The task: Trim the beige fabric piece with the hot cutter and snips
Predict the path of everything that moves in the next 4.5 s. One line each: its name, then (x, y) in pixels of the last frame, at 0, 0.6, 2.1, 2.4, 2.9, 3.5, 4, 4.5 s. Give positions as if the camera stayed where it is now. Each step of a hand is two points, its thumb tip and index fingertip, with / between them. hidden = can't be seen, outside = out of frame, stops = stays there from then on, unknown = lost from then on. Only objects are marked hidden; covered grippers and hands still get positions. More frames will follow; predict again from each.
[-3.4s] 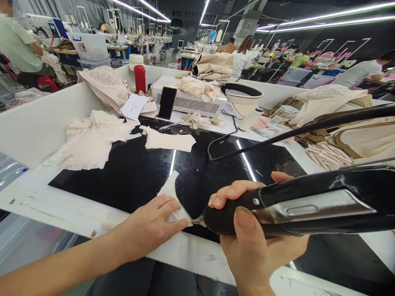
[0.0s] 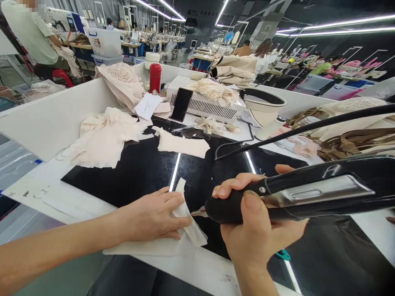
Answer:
black hot cutter: (302, 194) (290, 174) (283, 168) (265, 162) (256, 154) (339, 159) (350, 176) (350, 176)
beige fabric piece: (170, 240) (171, 241) (162, 233) (163, 234) (162, 234) (159, 239) (157, 227) (157, 234)
left hand: (180, 236)/(188, 220) (181, 236)/(189, 221) (161, 195)/(180, 204) (162, 196)/(180, 204) (163, 196)/(181, 204) (190, 220)/(187, 214) (184, 207)/(177, 203) (196, 226)/(189, 222)
right hand: (237, 180)/(276, 166) (229, 170)/(268, 161) (226, 165)/(261, 157) (219, 162)/(253, 154) (213, 157)/(245, 151) (228, 189)/(241, 172) unknown

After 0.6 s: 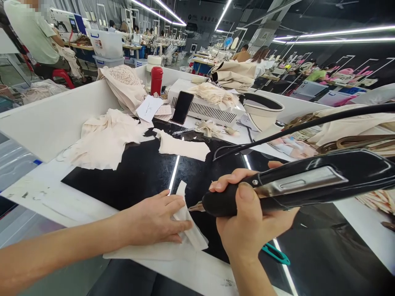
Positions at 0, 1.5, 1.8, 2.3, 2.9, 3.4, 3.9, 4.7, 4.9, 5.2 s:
black hot cutter: (296, 183) (290, 176) (272, 170) (263, 162) (342, 167) (352, 185) stops
teal thread snips: (273, 252) (273, 252) (273, 252) (273, 252) (273, 252) (277, 259) (280, 265) (219, 256) (214, 255) (210, 255)
beige fabric piece: (172, 244) (163, 236) (163, 237) (163, 237) (159, 242) (157, 230) (157, 237) (146, 251) stops
left hand: (182, 240)/(190, 224) (162, 198)/(180, 207) (162, 199)/(180, 207) (163, 199)/(181, 207) (191, 223)/(187, 218) (184, 210)/(177, 206) (197, 230)/(189, 225) (201, 248)/(196, 243) stops
right hand: (232, 174)/(270, 167) (229, 170)/(263, 162) (222, 167)/(255, 159) (216, 161)/(247, 155) (229, 193)/(242, 175) unknown

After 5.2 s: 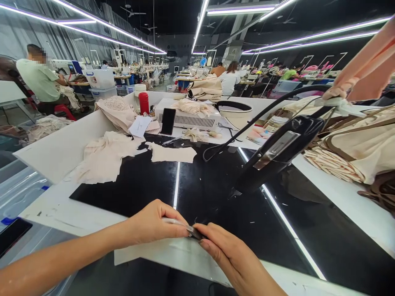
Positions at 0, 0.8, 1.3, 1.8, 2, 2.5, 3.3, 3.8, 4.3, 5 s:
teal thread snips: (196, 234) (192, 233) (189, 232) (188, 235) (188, 234) (189, 236) (188, 235) (187, 237) (186, 237) (187, 241)
beige fabric piece: (145, 247) (145, 249) (145, 251) (145, 253) (145, 254) (144, 254) (146, 255) (169, 232) (171, 234) (172, 238)
left hand: (191, 234)/(191, 236) (187, 235)/(188, 238) (186, 235)/(188, 241) (185, 236)/(190, 243) (185, 237)/(189, 243) (186, 238)/(190, 243) (185, 239)/(184, 247) (186, 244)/(173, 249) (187, 246)/(168, 248) (191, 253)/(167, 249)
right hand: (197, 235)/(186, 231) (194, 232)/(182, 229) (191, 233)/(180, 233) (190, 235)/(182, 241) (190, 235)/(184, 246) (190, 236)/(181, 239) (188, 235)/(181, 243) (188, 238)/(186, 250) (186, 236)/(183, 248) (187, 239)/(188, 257)

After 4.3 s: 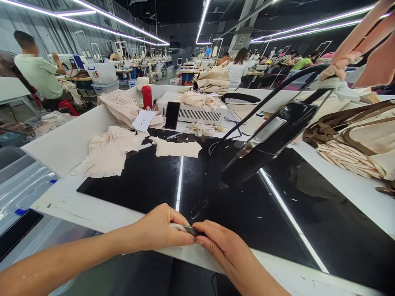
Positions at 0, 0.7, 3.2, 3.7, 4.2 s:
teal thread snips: (193, 231) (194, 235) (250, 199) stops
beige fabric piece: (177, 228) (178, 232) (160, 179) (177, 147) (176, 150)
left hand: (193, 240)/(174, 241) (198, 246)/(173, 242) (146, 159)/(140, 165) (164, 143)/(167, 145) (161, 152)/(166, 154)
right hand: (192, 230)/(189, 242) (193, 233)/(194, 250) (168, 174)/(171, 179) (185, 140)/(187, 142) (184, 151)/(186, 151)

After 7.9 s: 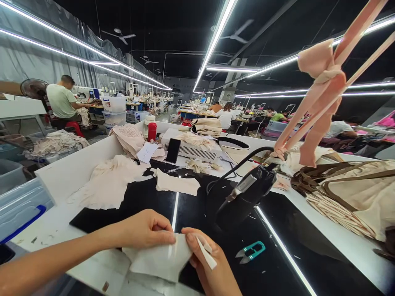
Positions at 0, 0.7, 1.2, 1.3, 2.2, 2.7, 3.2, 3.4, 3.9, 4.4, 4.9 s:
black hot cutter: (247, 196) (247, 196) (247, 196) (272, 205) (237, 189) (238, 188) (234, 186) stops
beige fabric piece: (164, 257) (176, 241) (179, 253) (180, 257) (163, 249) (163, 249) (162, 249) (162, 248) (162, 248) (159, 252) (159, 252)
left hand: (177, 237)/(166, 244) (172, 239)/(169, 246) (178, 244)/(180, 255) (179, 248)/(181, 259) (198, 253)/(196, 251) (196, 250)/(195, 252) (197, 254)/(194, 254) (197, 252)/(195, 252) (194, 251)/(194, 255) (190, 254)/(194, 255) (189, 253)/(194, 253)
right hand: (188, 229)/(179, 232) (182, 268)/(176, 261) unknown

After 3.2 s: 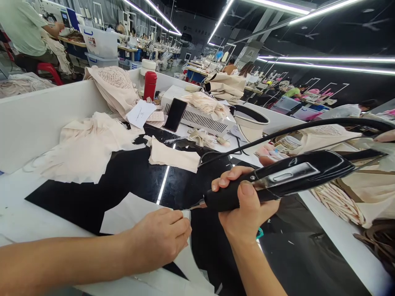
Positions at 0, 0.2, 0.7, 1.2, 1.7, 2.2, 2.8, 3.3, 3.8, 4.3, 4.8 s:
black hot cutter: (279, 179) (282, 179) (281, 182) (283, 181) (283, 181) (281, 181) (279, 183) (276, 185) (294, 191) hidden hidden
beige fabric piece: (151, 224) (151, 224) (151, 223) (148, 225) (147, 225) (148, 225) (147, 225) (147, 225) (145, 222) (136, 207) (138, 206)
left hand: (190, 234)/(186, 231) (191, 233)/(187, 230) (187, 231)/(185, 232) (181, 230)/(185, 230) (180, 229)/(185, 229) (180, 229)/(184, 230) (180, 229)/(184, 229) (181, 228)/(184, 230) (178, 222)/(181, 227) (179, 215)/(180, 220) (179, 220)/(178, 227)
right hand: (238, 174)/(256, 161) (242, 176)/(258, 159) (236, 178)/(253, 164) (236, 180)/(255, 164) (236, 179)/(255, 163) (235, 177)/(256, 164) (231, 178)/(254, 164) (226, 180)/(249, 165) (234, 180)/(261, 166) (267, 214)/(294, 192) (291, 254)/(302, 211)

